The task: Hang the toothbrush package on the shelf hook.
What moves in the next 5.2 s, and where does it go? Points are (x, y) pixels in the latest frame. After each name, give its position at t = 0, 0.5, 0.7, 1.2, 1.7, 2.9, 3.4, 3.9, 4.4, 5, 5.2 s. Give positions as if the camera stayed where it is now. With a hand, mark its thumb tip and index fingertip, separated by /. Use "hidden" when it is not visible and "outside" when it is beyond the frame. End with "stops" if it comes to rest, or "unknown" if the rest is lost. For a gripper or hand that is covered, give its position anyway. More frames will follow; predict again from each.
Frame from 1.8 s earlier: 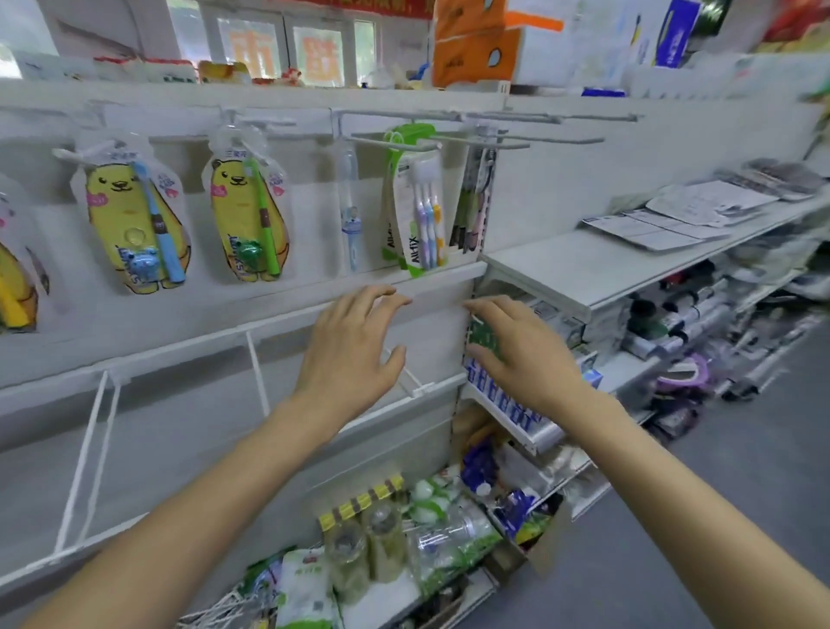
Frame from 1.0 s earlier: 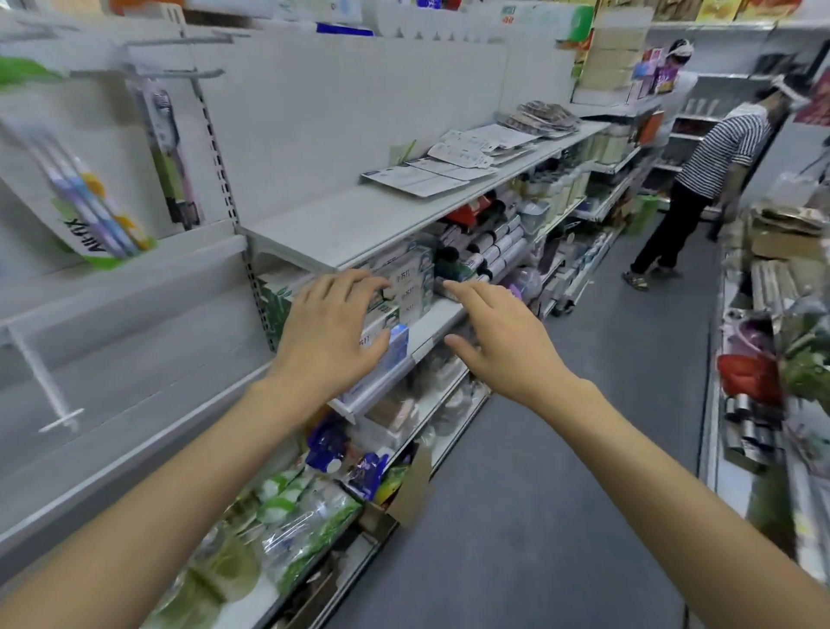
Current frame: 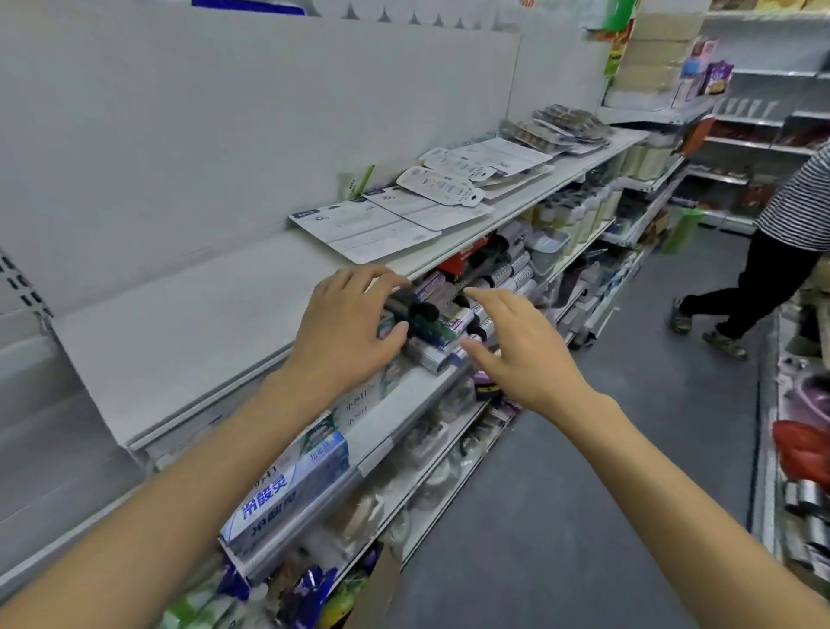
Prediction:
white and navy six-toothbrush pack: (363, 231) (363, 231) (363, 231) (363, 228) (316, 206) (324, 280) (295, 260) (251, 303) (113, 432) hidden hidden
white and navy six-toothbrush pack: (425, 209) (425, 209) (425, 209) (428, 201) (413, 194) (423, 209) (398, 134) (353, 203) (286, 258) outside outside
left hand: (399, 323)/(402, 285) (395, 258)/(386, 225) (401, 253)/(383, 218) (384, 246)/(395, 208) (344, 212)/(342, 194) (350, 276)/(304, 261) (330, 280)/(268, 254) (313, 330)/(238, 315) (204, 507)/(75, 518) unknown
right hand: (463, 337)/(468, 288) (458, 249)/(452, 215) (461, 229)/(443, 200) (468, 217)/(433, 199) (463, 220)/(430, 196) (399, 231)/(402, 234) (442, 124)/(444, 143) (401, 183)/(387, 169) (327, 254)/(322, 245) outside outside

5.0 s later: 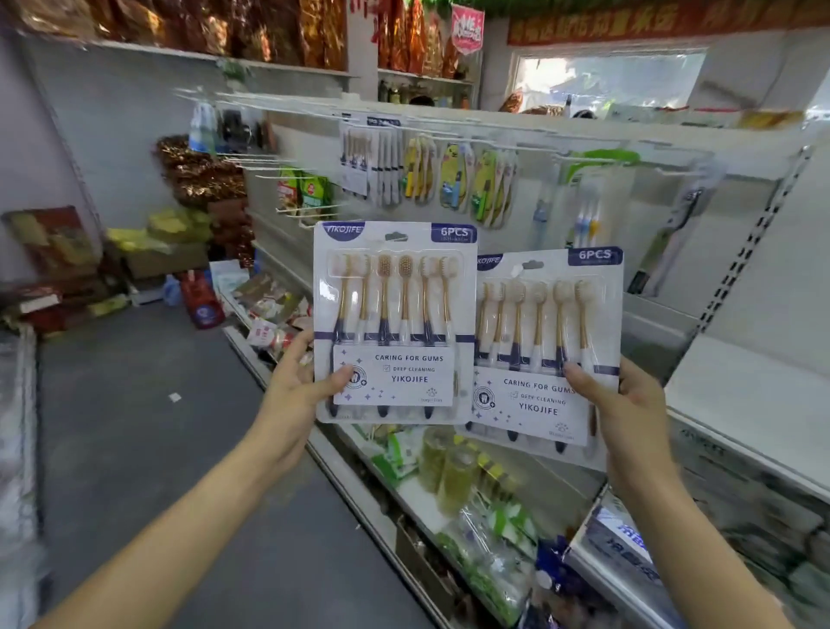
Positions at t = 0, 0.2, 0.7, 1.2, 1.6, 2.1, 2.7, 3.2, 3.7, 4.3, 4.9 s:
white and navy six-toothbrush pack: (394, 323) (321, 315) (230, 274) (201, 227) (181, 204) (194, 165) (260, 145) (275, 139) (291, 137) (321, 141) (250, 102)
white and navy six-toothbrush pack: (545, 353) (467, 328) (343, 277) (296, 235) (282, 227) (293, 214) (340, 206) (351, 212) (333, 208) (332, 215) (315, 175)
left hand: (354, 374)/(337, 330) (293, 369)/(280, 332) (209, 325)/(192, 300) (185, 272)/(172, 258) (177, 244)/(173, 231) (207, 203)/(212, 196) (270, 179)/(271, 162) (282, 171)/(286, 157) (306, 167)/(313, 157) (337, 176)/(341, 165) (280, 199)/(292, 186)
right hand: (567, 366)/(569, 355) (480, 345)/(483, 333) (351, 290)/(354, 279) (302, 245)/(303, 235) (285, 235)/(285, 227) (278, 211)/(297, 218) (325, 207)/(338, 204) (338, 214)/(348, 211) (318, 207)/(332, 204) (317, 214)/(331, 213) (304, 182)/(314, 178)

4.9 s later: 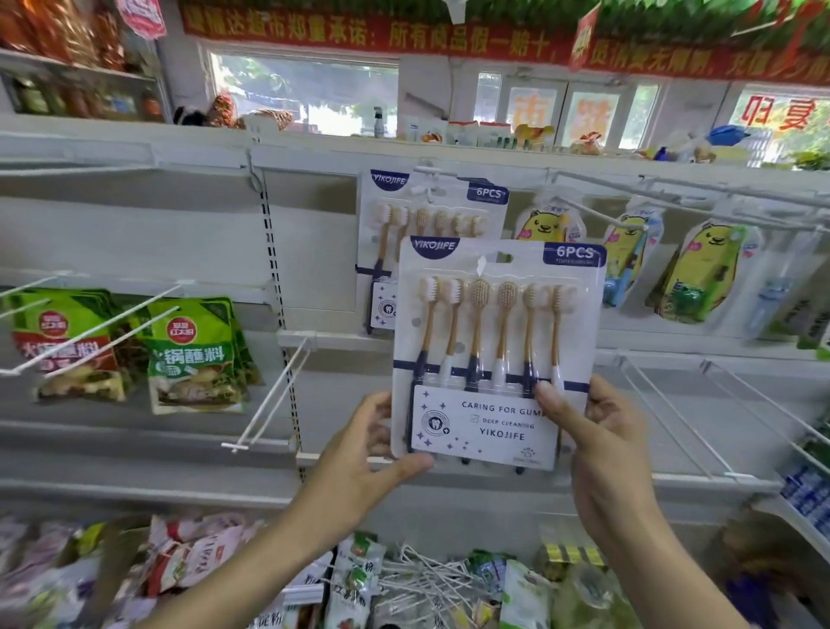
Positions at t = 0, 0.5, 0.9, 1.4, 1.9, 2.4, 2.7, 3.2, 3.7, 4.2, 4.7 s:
white and navy six-toothbrush pack: (495, 353) (456, 351) (434, 326) (432, 302) (425, 278) (427, 262) (428, 262) (422, 258) (422, 258) hidden hidden
left hand: (437, 459)/(411, 400) (388, 464)/(364, 404) (361, 426)/(354, 390) (362, 389)/(355, 361) (367, 356)/(362, 335) (375, 328)/(367, 313) (369, 335)/(356, 327) (410, 403)/(417, 393) (647, 537)/(647, 474) outside outside
right hand: (541, 393)/(539, 368) (518, 340)/(516, 312) (496, 300)/(496, 268) (491, 278)/(490, 252) (473, 263)/(472, 247) (466, 251)/(465, 242) (461, 266)/(468, 273) (524, 400)/(528, 373) (731, 580)/(745, 513) outside outside

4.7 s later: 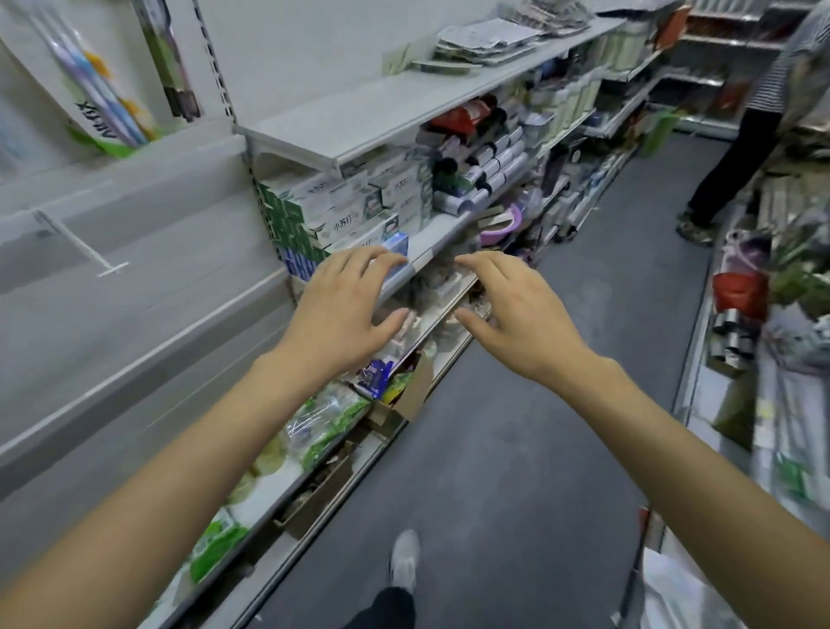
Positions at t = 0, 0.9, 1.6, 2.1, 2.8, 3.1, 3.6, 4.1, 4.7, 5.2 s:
yellow bear pack with green toothbrush: (444, 66) (444, 66) (444, 66) (444, 66) (452, 61) (436, 35) (441, 34) (454, 45) (475, 51) (481, 97)
green All-fix three-toothbrush pack: (407, 57) (407, 57) (407, 57) (407, 57) (404, 61) (406, 59) (426, 82) (423, 91) (426, 33) (422, 88)
left hand: (403, 310)/(398, 262) (510, 165)/(515, 142) (521, 100)/(516, 82) (450, 69)/(443, 50) (444, 55)/(445, 54) (442, 36)/(435, 40) (438, 31)/(441, 22) (452, 38)/(453, 35) (477, 48)/(474, 45) (486, 94)/(476, 94)
right hand: (459, 311)/(462, 260) (552, 170)/(554, 144) (551, 103)/(545, 83) (495, 64)/(488, 45) (427, 42)/(415, 37) (425, 36)/(416, 39) (449, 70)/(437, 68) (443, 76)/(423, 66) (455, 27)/(447, 24) (460, 86)/(450, 78)

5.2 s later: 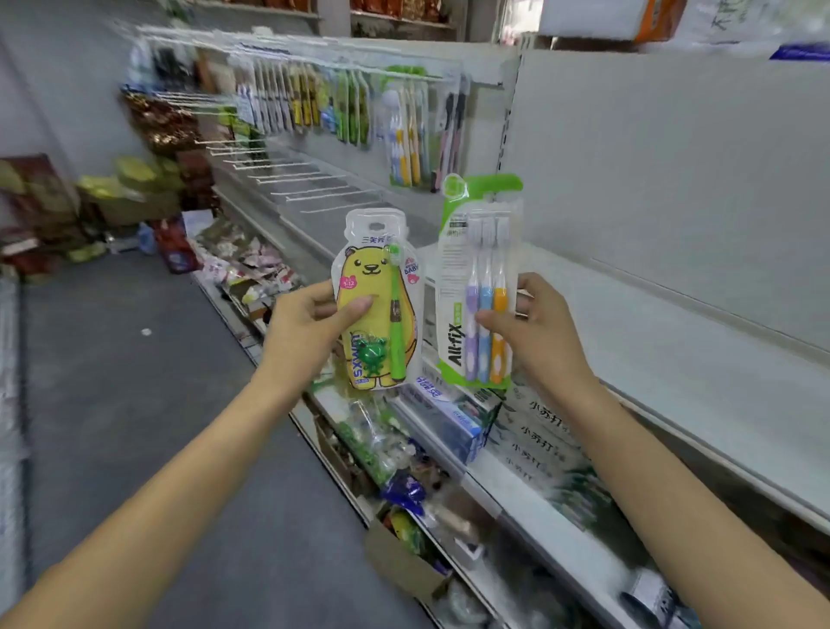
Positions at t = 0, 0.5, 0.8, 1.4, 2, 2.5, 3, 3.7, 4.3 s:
yellow bear pack with green toothbrush: (376, 301) (165, 266) (152, 250) (183, 200) (197, 171) (211, 175) (230, 167) (253, 185) (235, 182)
green All-fix three-toothbrush pack: (479, 281) (260, 265) (237, 251) (257, 185) (256, 165) (267, 133) (305, 118) (368, 122) (383, 122)
left hand: (368, 298)/(374, 289) (157, 265)/(169, 259) (143, 248)/(153, 244) (180, 203)/(187, 194) (195, 172)/(203, 166) (211, 176)/(221, 170) (229, 168)/(237, 165) (249, 186)/(257, 178) (232, 180)/(245, 178)
right hand: (482, 314)/(492, 296) (255, 279)/(266, 267) (233, 263)/(242, 252) (253, 199)/(259, 190) (246, 177)/(256, 170) (256, 142)/(267, 135) (297, 127)/(303, 120) (362, 131)/(363, 124) (363, 193)/(365, 194)

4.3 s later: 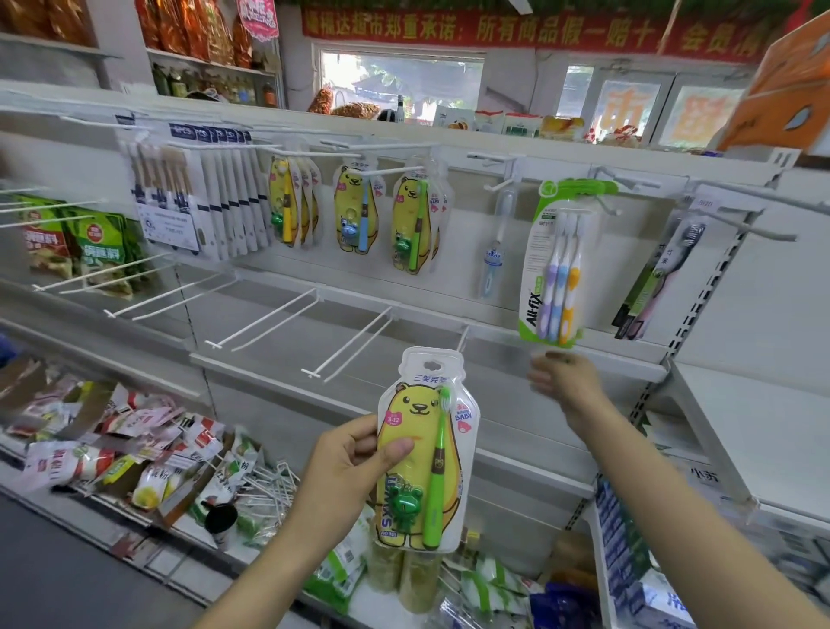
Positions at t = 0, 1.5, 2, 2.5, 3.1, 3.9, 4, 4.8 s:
yellow bear pack with green toothbrush: (425, 450) (313, 276) (307, 244) (324, 228) (376, 225) (394, 213) stops
left hand: (410, 446)/(416, 423) (299, 348)/(304, 333) (305, 320)/(301, 311) (325, 304)/(324, 292) (368, 281)/(363, 275) (387, 281)/(390, 284) (380, 301)/(385, 300) (414, 398)/(444, 357)
right hand: (532, 359)/(530, 359) (334, 264)/(336, 250) (331, 232)/(332, 217) (348, 220)/(348, 205) (399, 211)/(405, 202) (416, 205)/(434, 213) (429, 228)/(444, 224) (460, 429)/(489, 394)

